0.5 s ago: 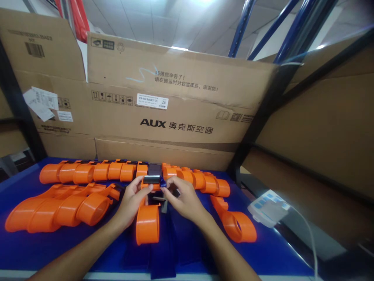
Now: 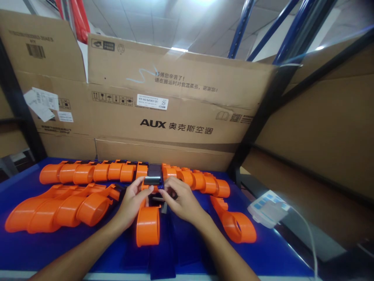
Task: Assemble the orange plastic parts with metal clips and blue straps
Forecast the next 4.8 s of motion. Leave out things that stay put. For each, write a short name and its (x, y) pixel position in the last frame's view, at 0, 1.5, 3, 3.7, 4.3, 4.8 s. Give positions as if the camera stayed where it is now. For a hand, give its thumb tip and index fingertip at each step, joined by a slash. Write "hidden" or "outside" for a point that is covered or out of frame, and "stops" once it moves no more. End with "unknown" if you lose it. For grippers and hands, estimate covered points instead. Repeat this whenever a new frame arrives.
orange plastic ring part: (148, 220) (146, 228) (161, 234) (174, 205) (172, 202) (158, 188)
blue plastic strap: (162, 188) (156, 188) (166, 185) (167, 179) (165, 186) (169, 189)
left hand: (155, 185)/(153, 180) (157, 189)/(161, 180) (151, 192)/(158, 181) (156, 192)/(151, 177) (158, 193)/(149, 175) (154, 193)/(149, 171)
right hand: (162, 190)/(167, 195) (167, 179)/(165, 184) (176, 178)/(169, 168) (174, 181)/(172, 170) (168, 189)/(165, 178) (164, 199)/(167, 175)

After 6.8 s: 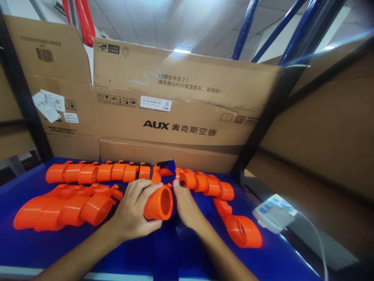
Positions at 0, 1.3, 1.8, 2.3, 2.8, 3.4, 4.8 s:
orange plastic ring part: (160, 199) (118, 209) stops
orange plastic ring part: (77, 209) (77, 209) (72, 214) (75, 192) (154, 211) (158, 211) (149, 216)
left hand: (156, 212)/(160, 183) (76, 225)/(94, 191) (65, 222)/(83, 194) (73, 200)/(84, 176) (137, 221)/(160, 208) (163, 180)/(162, 182) (152, 183)/(152, 186)
right hand: (175, 181)/(170, 196) (187, 174)/(171, 184) (187, 174)/(171, 183) (183, 175)/(170, 185) (173, 178)/(169, 185) (180, 172)/(172, 181) (178, 176)/(179, 176)

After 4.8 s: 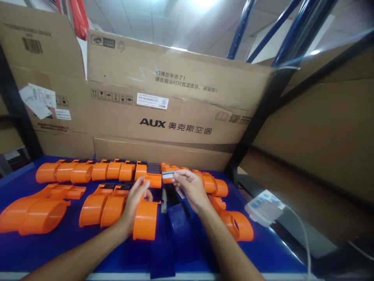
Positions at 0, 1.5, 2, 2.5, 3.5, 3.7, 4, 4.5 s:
orange plastic ring part: (146, 214) (150, 218) (142, 217) (143, 217) (149, 221) (148, 222) (151, 222) (146, 219)
small metal blade: (168, 177) (159, 176) (152, 172) (152, 173) hidden hidden hidden hidden
shiny black clip: hidden hidden hidden hidden (159, 180) (157, 180) (156, 179) (151, 178)
left hand: (149, 181)/(148, 184) (153, 183)/(154, 186) (147, 180)/(145, 187) (147, 180)/(142, 188) (154, 184)/(152, 180) (154, 185)/(153, 179) (156, 186)/(155, 179) (149, 186)/(150, 182)
right hand: (174, 174)/(175, 174) (167, 181)/(162, 182) (166, 185)/(160, 183) (155, 212)/(157, 206) (169, 183)/(168, 180) (167, 185)/(166, 178) (166, 185)/(163, 176) (163, 188)/(165, 187)

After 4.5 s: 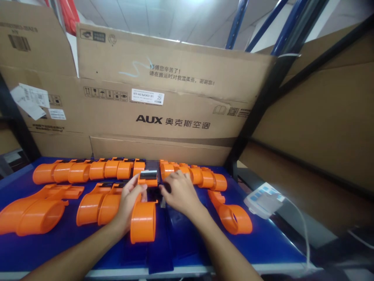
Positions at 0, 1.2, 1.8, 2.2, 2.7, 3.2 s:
orange plastic ring part: (144, 216) (147, 217) (149, 216) (149, 216) (149, 217) (150, 227)
blue plastic strap: hidden (161, 176) (160, 177) (160, 182) (159, 183) (164, 184)
shiny black clip: (148, 175) (149, 176) (148, 175) (149, 176) (149, 176) (155, 179)
left hand: (147, 183)/(147, 179) (150, 182)/(148, 177) (151, 180)/(148, 176) (151, 182)/(149, 175) (152, 182)/(150, 175) (158, 186)/(154, 167)
right hand: (161, 184)/(163, 183) (160, 180)/(162, 178) (161, 181)/(161, 181) (163, 185)/(163, 188) (162, 186)/(163, 192) (168, 176)/(163, 170)

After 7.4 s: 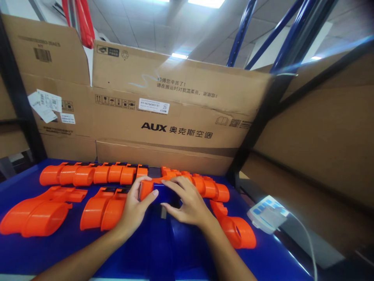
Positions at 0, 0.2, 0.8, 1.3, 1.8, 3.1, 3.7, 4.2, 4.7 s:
orange plastic ring part: (152, 189) (152, 189) (154, 186) (161, 200) (156, 194) (115, 212) stops
orange plastic ring part: (47, 217) (47, 217) (47, 217) (47, 217) (47, 217) (38, 220) (68, 208) (91, 199) (154, 220)
blue plastic strap: (166, 195) (166, 195) (167, 190) (169, 176) (169, 178) hidden hidden hidden hidden
left hand: (156, 190)/(150, 177) (155, 190)/(149, 179) (154, 190)/(146, 171) (166, 212)/(160, 185) (152, 209)/(158, 189) (62, 222)/(78, 199) unknown
right hand: (165, 202)/(163, 182) (166, 202)/(163, 181) (165, 199)/(166, 176) (169, 179)/(167, 189) (179, 175)/(170, 190) (187, 175)/(176, 178) (183, 177)/(174, 182) (175, 180)/(168, 187) (169, 181)/(163, 179)

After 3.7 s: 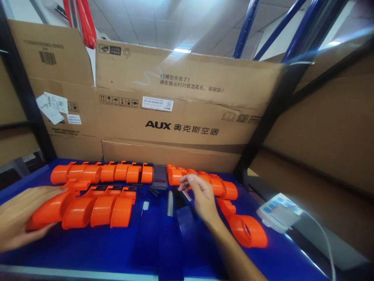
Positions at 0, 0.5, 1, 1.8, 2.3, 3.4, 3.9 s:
orange plastic ring part: (78, 206) (99, 197) (161, 218) (162, 214) hidden (155, 216) (155, 218)
right hand: (189, 176)/(181, 181) (182, 179)/(174, 186) (175, 179)/(169, 178) (181, 177)/(174, 180) (167, 220)/(170, 197) (169, 210)/(169, 201) (175, 189)/(179, 192)

